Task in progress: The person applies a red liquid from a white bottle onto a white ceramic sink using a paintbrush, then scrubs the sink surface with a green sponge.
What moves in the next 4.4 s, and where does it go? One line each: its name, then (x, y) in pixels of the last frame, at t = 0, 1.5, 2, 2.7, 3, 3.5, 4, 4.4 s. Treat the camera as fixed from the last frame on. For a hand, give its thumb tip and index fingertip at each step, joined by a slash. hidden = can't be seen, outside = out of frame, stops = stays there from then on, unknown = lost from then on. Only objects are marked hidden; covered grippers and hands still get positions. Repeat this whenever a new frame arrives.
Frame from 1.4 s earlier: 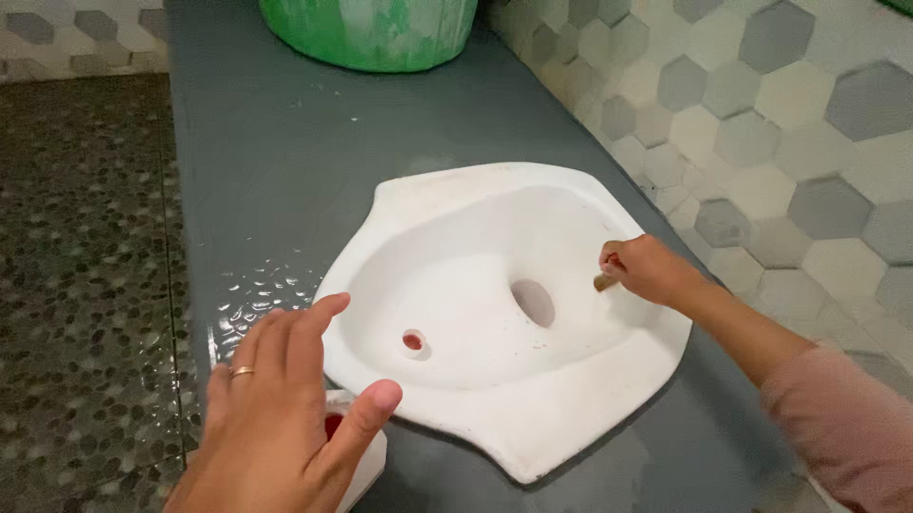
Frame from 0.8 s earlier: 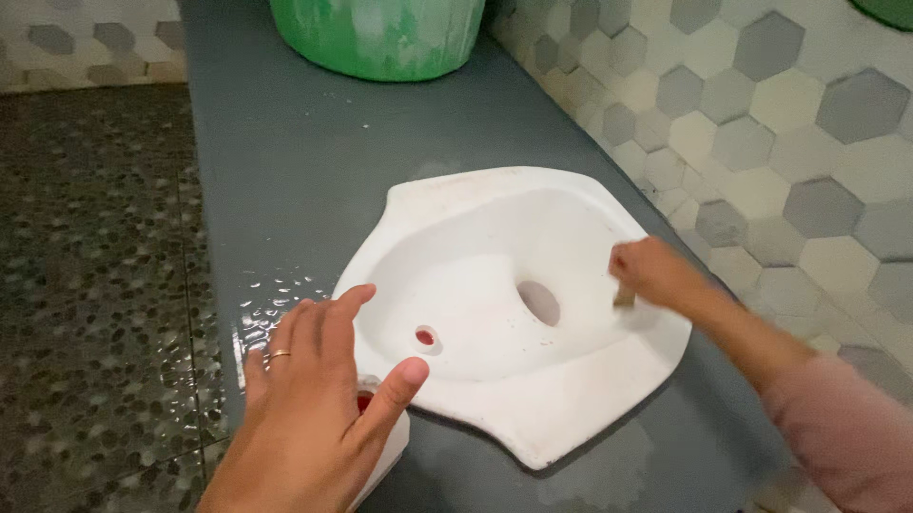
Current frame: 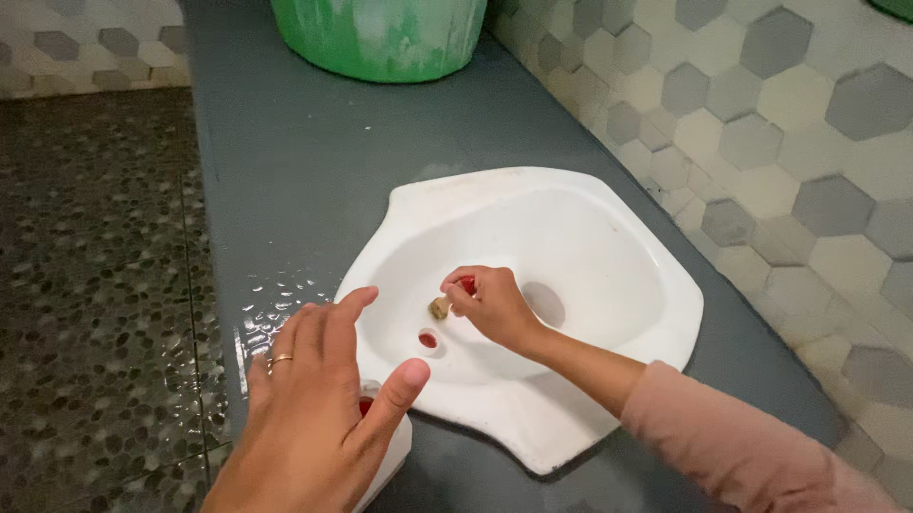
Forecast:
paintbrush with red-tipped handle: (451, 296) (516, 200) (520, 196) (540, 171) (439, 229) (467, 221) (501, 185) (504, 188)
right hand: (457, 290)/(455, 292) (519, 174)/(516, 187) (519, 168)/(517, 184) (531, 162)/(532, 172) (442, 243)/(440, 234) (472, 229)/(468, 223) (493, 184)/(496, 183) (493, 187)/(496, 191)

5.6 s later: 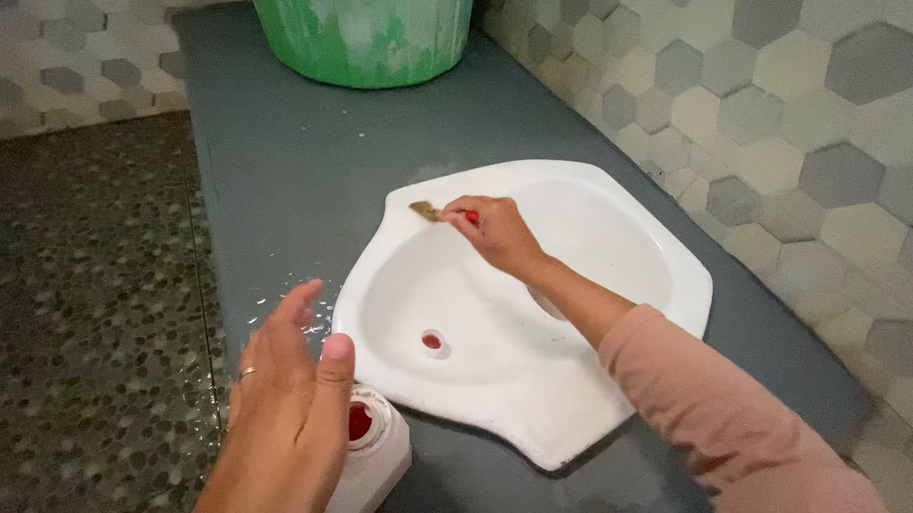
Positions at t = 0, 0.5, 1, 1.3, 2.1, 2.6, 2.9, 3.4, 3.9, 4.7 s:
paintbrush with red-tipped handle: (444, 215) (422, 227) (414, 234) (406, 258) (443, 210) (418, 228) (554, 167) (457, 309) (443, 325) (513, 394)
left hand: (334, 331)/(312, 299) (344, 338)/(320, 293) (360, 327)/(329, 291) (352, 336)/(329, 289) (352, 338)/(329, 290) (367, 333)/(334, 284) (366, 332)/(338, 281) (357, 336)/(333, 282) stops
right hand: (446, 220)/(442, 217) (431, 222)/(425, 223) (422, 228)/(417, 230) (418, 255)/(411, 255) (451, 209)/(448, 210) (432, 227)/(427, 224) (556, 153)/(557, 159) (462, 294)/(457, 301) (448, 306)/(442, 316) (518, 388)/(518, 394)

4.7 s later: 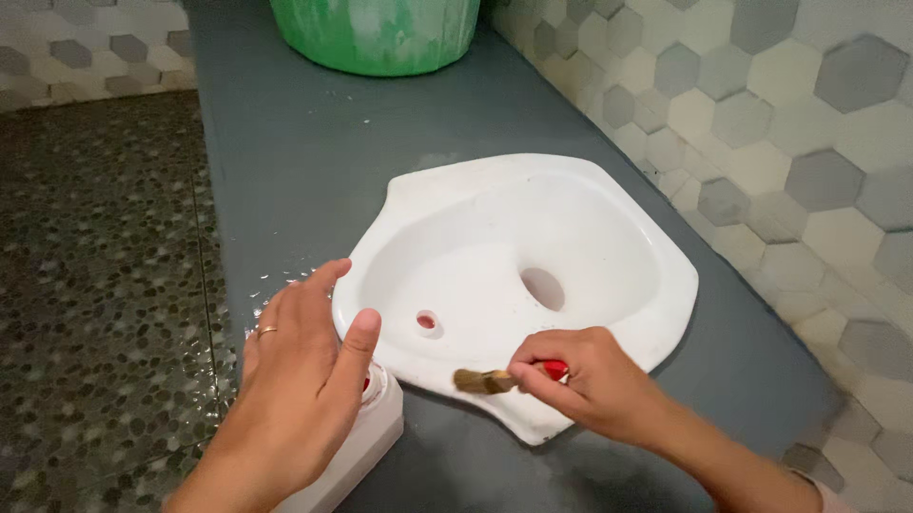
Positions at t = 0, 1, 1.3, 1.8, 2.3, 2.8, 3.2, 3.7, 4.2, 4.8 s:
paintbrush with red-tipped handle: (508, 378) (489, 394) (474, 377) (485, 379) (510, 375) (528, 366) (538, 384) (582, 422) (595, 427) (641, 409)
left hand: (364, 314)/(337, 268) (365, 314)/(332, 272) (361, 314)/(328, 285) (365, 311)/(330, 268) (360, 306)/(330, 272) (364, 304)/(331, 270) (355, 307)/(322, 268) (343, 310)/(304, 282) (338, 311)/(294, 274) (330, 313)/(295, 275)
right hand: (513, 371)/(512, 377) (496, 400)/(499, 401) (485, 385)/(479, 380) (495, 386)/(491, 380) (512, 374)/(510, 378) (517, 360)/(521, 369) (542, 379)/(540, 380) (604, 438)/(593, 420) (624, 454)/(614, 432) (666, 420)/(657, 406)

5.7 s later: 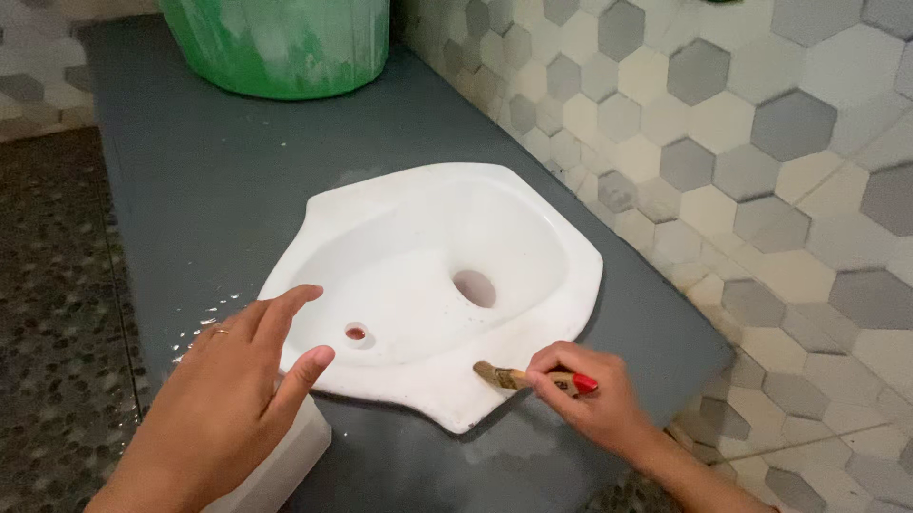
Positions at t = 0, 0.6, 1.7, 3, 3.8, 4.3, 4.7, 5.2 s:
paintbrush with red-tipped handle: (531, 379) (545, 345) (565, 326) (565, 382) (611, 328) (615, 321) (582, 351) (588, 332)
white plastic bottle: (282, 456) (282, 456) (246, 429) stops
left hand: (325, 347)/(307, 298) (240, 353)/(189, 392) (256, 433)/(161, 412) (239, 441)/(139, 422) (237, 442)/(138, 428) (239, 439)/(142, 419) (238, 444)/(143, 422) (240, 444)/(143, 426)
right hand: (539, 374)/(539, 375) (546, 339)/(551, 341) (570, 320)/(567, 324) (575, 374)/(572, 375) (618, 316)/(613, 322) (618, 307)/(617, 319) (588, 339)/(584, 346) (589, 329)/(584, 331)

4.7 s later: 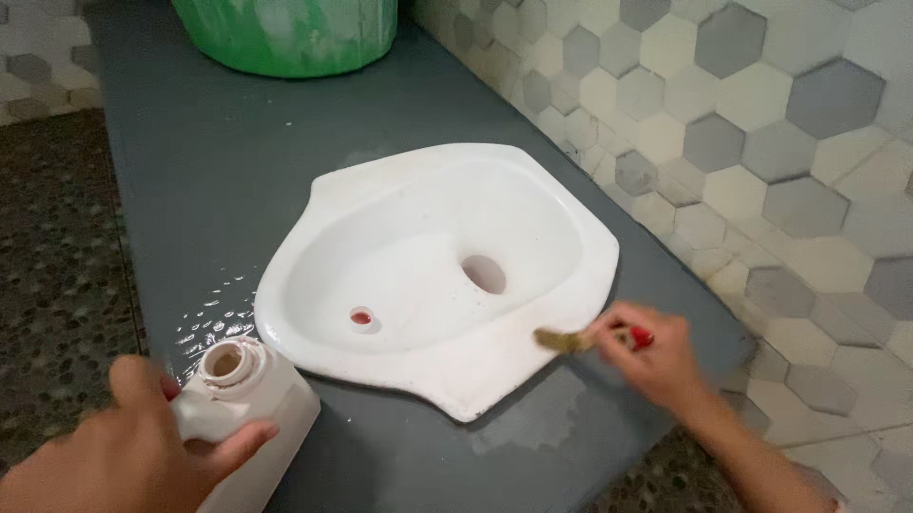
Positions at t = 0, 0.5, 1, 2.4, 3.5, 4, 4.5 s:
paintbrush with red-tipped handle: (591, 339) (598, 319) (508, 405) (607, 334) (590, 337) (591, 343) (593, 327)
white plastic bottle: (254, 419) (252, 419) (252, 421) (249, 414) (243, 405) (265, 420) (267, 404)
left hand: (244, 428)/(148, 405) (246, 428)/(149, 409) (249, 430)/(150, 405) (250, 426)/(161, 391) (265, 416)/(189, 386) (281, 417)/(178, 400) (285, 406)/(181, 390)
right hand: (597, 327)/(594, 334) (599, 317)/(594, 319) (508, 420)/(508, 413) (626, 334)/(619, 330) (596, 336)/(596, 337) (597, 340)/(596, 336) (594, 331)/(592, 328)

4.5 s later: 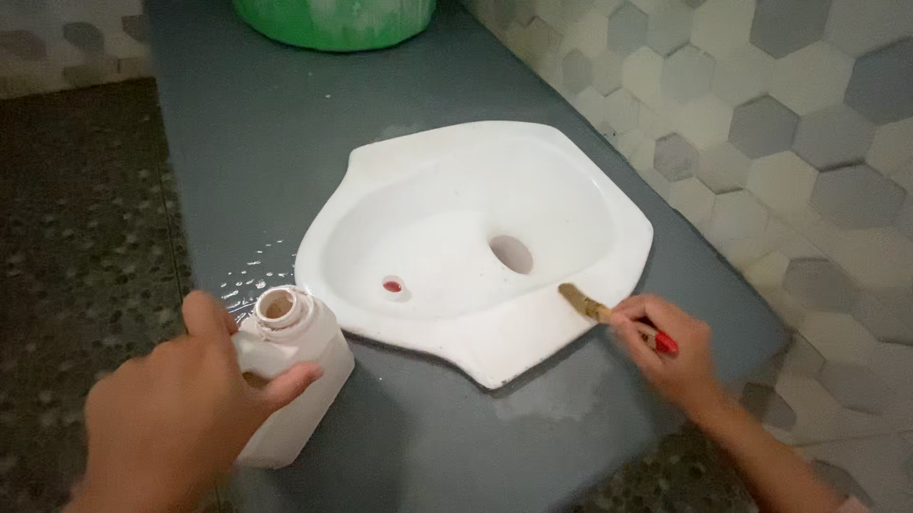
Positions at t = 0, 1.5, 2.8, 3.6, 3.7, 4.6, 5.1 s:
paintbrush with red-tipped handle: (615, 318) (408, 271) (655, 288) (628, 313) (619, 320) (643, 315) (628, 323)
white plastic bottle: (291, 372) (290, 375) (292, 375) (305, 383) (331, 385) (430, 458) (430, 468)
left hand: (308, 375)/(212, 353) (315, 378)/(222, 351) (306, 383)/(218, 363) (347, 384)/(276, 275) (368, 404)/(307, 280) (395, 466)/(412, 422) (410, 502)/(414, 427)
right hand: (616, 322)/(614, 320) (402, 257)/(411, 265) (660, 277)/(659, 283) (629, 304)/(631, 306) (622, 313)/(620, 314) (646, 310)/(646, 320) (628, 312)/(624, 320)

